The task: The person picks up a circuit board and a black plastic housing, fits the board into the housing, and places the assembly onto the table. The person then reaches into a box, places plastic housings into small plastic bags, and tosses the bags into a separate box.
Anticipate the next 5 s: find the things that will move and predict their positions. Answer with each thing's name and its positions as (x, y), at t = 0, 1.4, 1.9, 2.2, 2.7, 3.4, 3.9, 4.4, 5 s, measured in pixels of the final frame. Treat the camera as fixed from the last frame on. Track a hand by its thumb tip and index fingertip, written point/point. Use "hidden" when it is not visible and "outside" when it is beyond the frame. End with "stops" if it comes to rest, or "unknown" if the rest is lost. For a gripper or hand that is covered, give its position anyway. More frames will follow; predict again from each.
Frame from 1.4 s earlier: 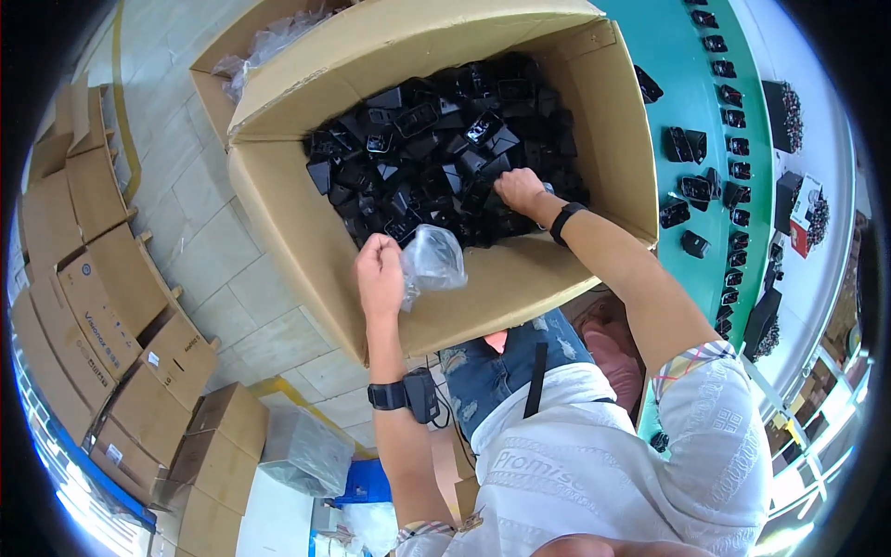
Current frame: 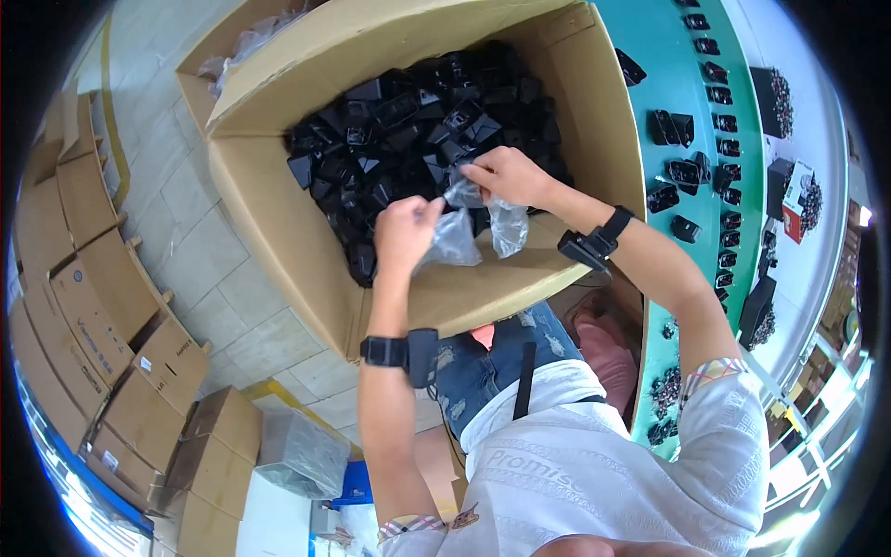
bunch of clear plastic bags: (451, 240) (448, 246) (452, 235) (453, 245) (404, 236) (439, 259) (384, 268) (411, 254) (464, 253)
small clear plastic bag: (507, 226) (527, 225) (527, 221) (527, 221) (548, 175) (513, 235) (473, 245) hidden hidden
left hand: (441, 202)/(426, 217) (457, 228)/(434, 188) (460, 212)/(437, 167) (450, 212)/(443, 206) (361, 201)/(368, 218) (413, 215)/(420, 226) (354, 233)/(357, 224) (393, 223)/(402, 212) (482, 230)/(477, 218)
right hand: (465, 170)/(477, 187) (470, 198)/(478, 193) (471, 199)/(473, 194) (474, 208)/(473, 200) (538, 134)/(537, 133) (449, 182)/(470, 200) (422, 187)/(435, 195) (439, 216)/(424, 205) (489, 163)/(489, 159)

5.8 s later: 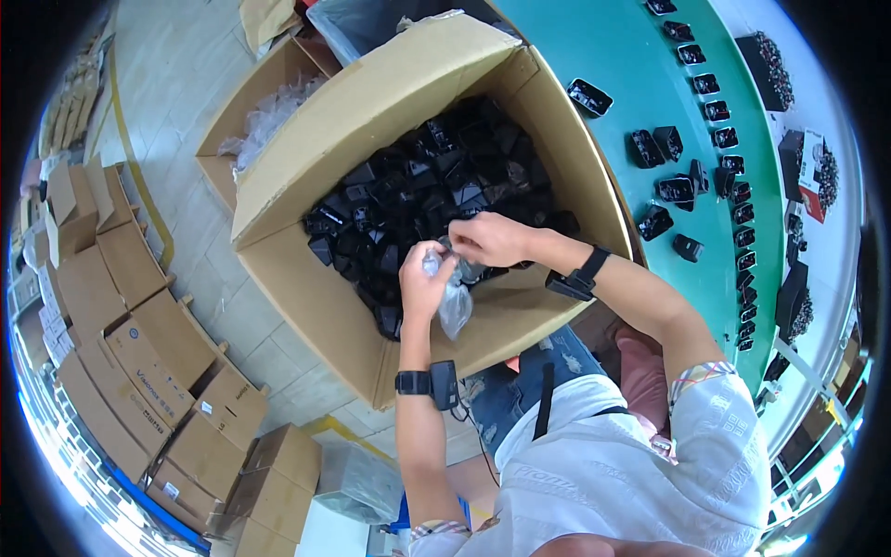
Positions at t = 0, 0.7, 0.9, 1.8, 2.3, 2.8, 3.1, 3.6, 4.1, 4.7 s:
bunch of clear plastic bags: (454, 301) (445, 312) (430, 314) (406, 306) (422, 304) (403, 325) (401, 350) (399, 359) (415, 371) (443, 319)
small clear plastic bag: hidden hidden hidden (469, 193) (469, 235) hidden hidden hidden hidden hidden
left hand: (458, 258)/(442, 232) (441, 288)/(432, 284) (413, 286)/(404, 285) (387, 263)/(403, 254) (401, 259)/(418, 252) (384, 281)/(398, 276) (366, 307)/(392, 303) (387, 344)/(382, 324) (401, 346)/(392, 327) (435, 259)/(443, 245)
right hand: (461, 249)/(464, 244) (497, 213)/(499, 211) (504, 198)/(509, 188) (482, 202)/(494, 196) (447, 285)/(451, 267) (425, 289)/(439, 286) (410, 309)/(420, 305) (491, 201)/(492, 196) (474, 203)/(478, 198) (485, 267)/(493, 266)

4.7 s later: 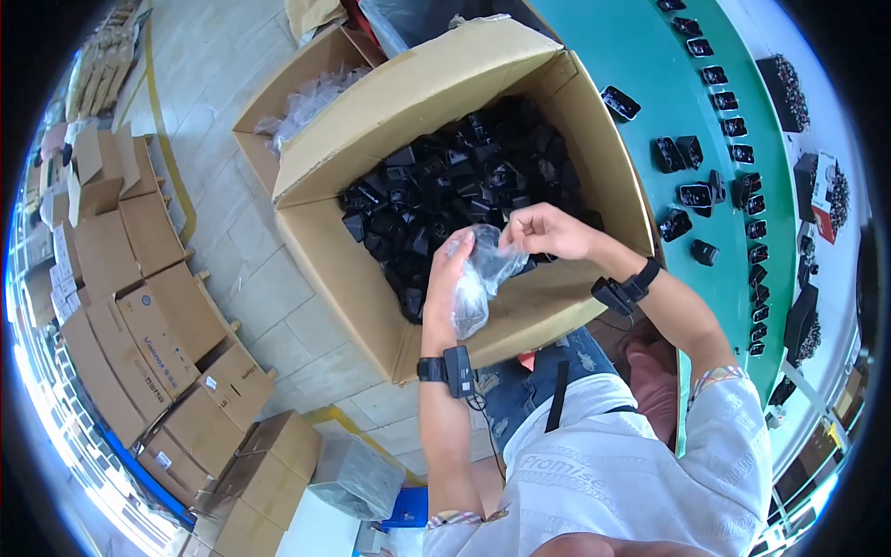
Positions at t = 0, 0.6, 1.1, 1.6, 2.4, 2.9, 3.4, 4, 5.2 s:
bunch of clear plastic bags: (469, 299) (476, 327) (443, 360) (439, 364) (455, 307) (447, 335) (455, 337) (456, 335) (464, 329)
small clear plastic bag: (494, 256) (475, 263) hidden hidden hidden hidden hidden hidden hidden
left hand: (467, 239)/(474, 229) (454, 273)/(472, 279) (435, 338)/(431, 329) (438, 341)/(426, 349) (443, 268)/(464, 264) (440, 316)/(431, 298) (451, 314)/(445, 312) (453, 314)/(449, 313) (459, 302)/(456, 306)
right hand: (516, 248)/(522, 248) (483, 276)/(486, 270) (483, 213)/(483, 211) (476, 228)/(486, 219) (472, 299)/(470, 293) (550, 189)/(552, 186) (551, 203)/(550, 190) (552, 176)/(554, 180) (542, 165)/(551, 173)

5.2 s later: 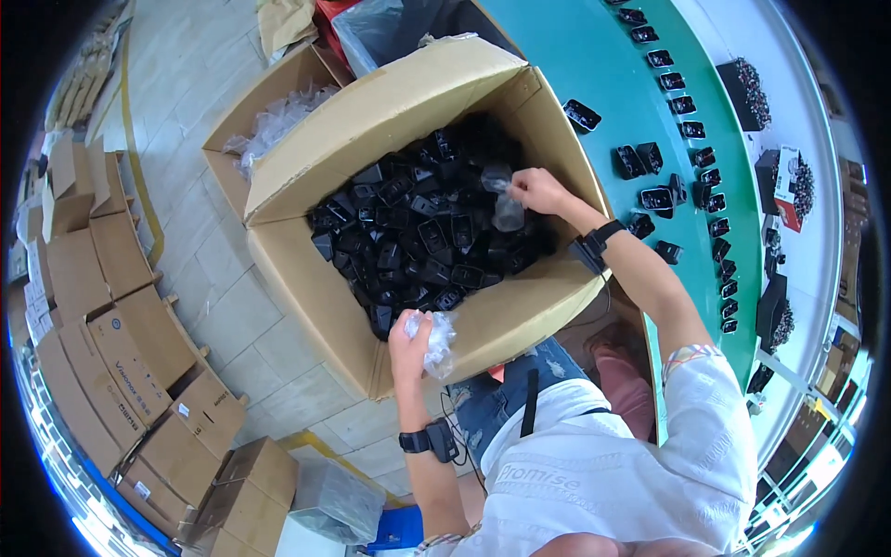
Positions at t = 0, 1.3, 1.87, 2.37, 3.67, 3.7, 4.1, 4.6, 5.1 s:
bunch of clear plastic bags: (436, 343) (427, 359) (424, 349) (420, 353) (418, 336) (419, 336) (392, 293) (377, 266) (425, 323)
small clear plastic bag: hidden hidden hidden hidden (480, 250) (469, 265) hidden hidden hidden
left hand: (429, 316)/(426, 321) (432, 341)/(416, 343) (424, 333)/(408, 338) (422, 334)/(405, 339) (420, 320)/(408, 314) (420, 320)/(410, 308) (383, 274)/(403, 258) (382, 252)/(405, 239) (420, 305)/(414, 302)
right hand: (506, 180)/(514, 188) (514, 220)/(515, 220) (520, 234)/(518, 225) (509, 225)/(507, 222) (479, 232)/(485, 226) (470, 246)/(477, 240) (386, 310)/(389, 293) (404, 273)/(401, 254) (450, 160)/(458, 135)

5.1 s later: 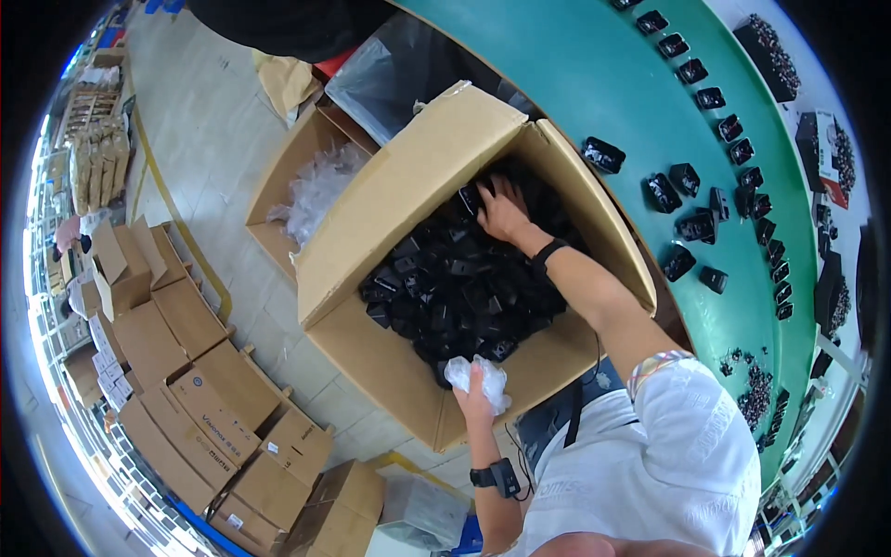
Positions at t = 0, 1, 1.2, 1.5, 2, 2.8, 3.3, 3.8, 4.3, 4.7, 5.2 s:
bunch of clear plastic bags: (479, 380) (488, 368) (480, 347) (468, 349) (479, 366) (495, 343) (462, 350) (468, 388) (470, 383) (474, 372) (492, 352)
small clear plastic bag: hidden (476, 215) (483, 264) hidden hidden hidden hidden hidden hidden hidden hidden
small clear plastic bag: hidden hidden (469, 224) (469, 224) (478, 220) (468, 299) hidden hidden hidden hidden hidden
small clear plastic bag: hidden hidden hidden hidden hidden hidden hidden hidden hidden (486, 277) (474, 308)
left hand: (473, 366)/(468, 360) (487, 352)/(490, 356) (471, 329)/(483, 334) (462, 332)/(469, 325) (471, 352)/(468, 342) (481, 321)/(492, 315) (462, 351)/(451, 340) (463, 380)/(448, 373) (467, 376)/(458, 370) (467, 357)/(460, 349) (475, 330)/(485, 321)
right hand: (482, 211)/(484, 182) (484, 236)/(487, 234) (480, 290)/(482, 289) (476, 303)/(473, 302) (506, 246)/(509, 241) (497, 333)/(498, 326) (494, 282)/(496, 272) (471, 245)/(464, 226) (479, 252)/(471, 228) (495, 274)/(497, 269) (497, 344)/(493, 339)

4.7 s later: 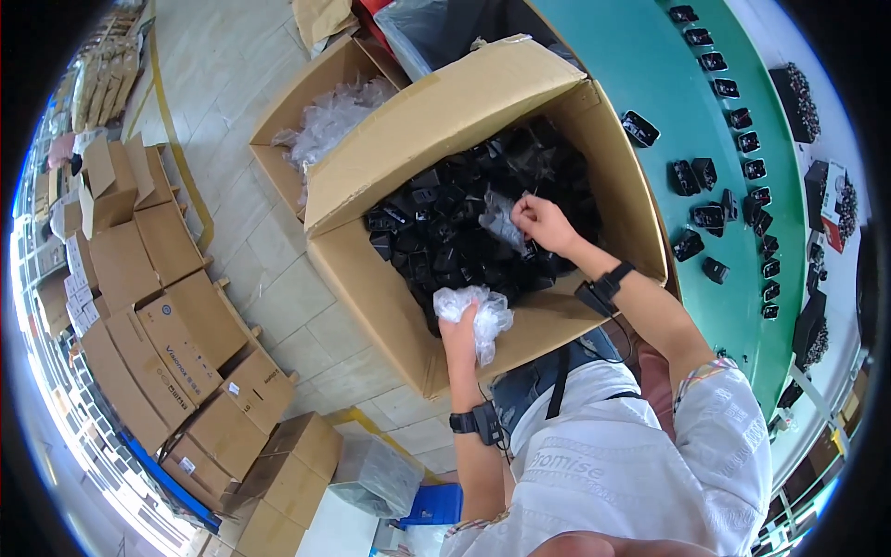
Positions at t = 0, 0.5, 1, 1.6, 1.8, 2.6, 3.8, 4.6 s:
bunch of clear plastic bags: (476, 316) (493, 301) (498, 313) (492, 308) (496, 306) (489, 286) (460, 299) (482, 302)
small clear plastic bag: (503, 221) (492, 246) hidden hidden hidden hidden hidden hidden
small clear plastic bag: hidden hidden hidden hidden hidden hidden (538, 157) (516, 168)
left hand: (472, 299)/(463, 291) (480, 275)/(491, 269) (492, 301)/(488, 288) (486, 295)/(485, 285) (488, 293)/(486, 284) (475, 278)/(482, 272) (454, 286)/(458, 279) (475, 290)/(476, 281)
right hand: (512, 220)/(515, 216) (509, 287)/(506, 281) (526, 166)/(533, 152) (530, 166)/(531, 164) (530, 162)/(532, 164) (540, 169)/(548, 155) (516, 238)/(515, 234) (538, 178)/(542, 173)

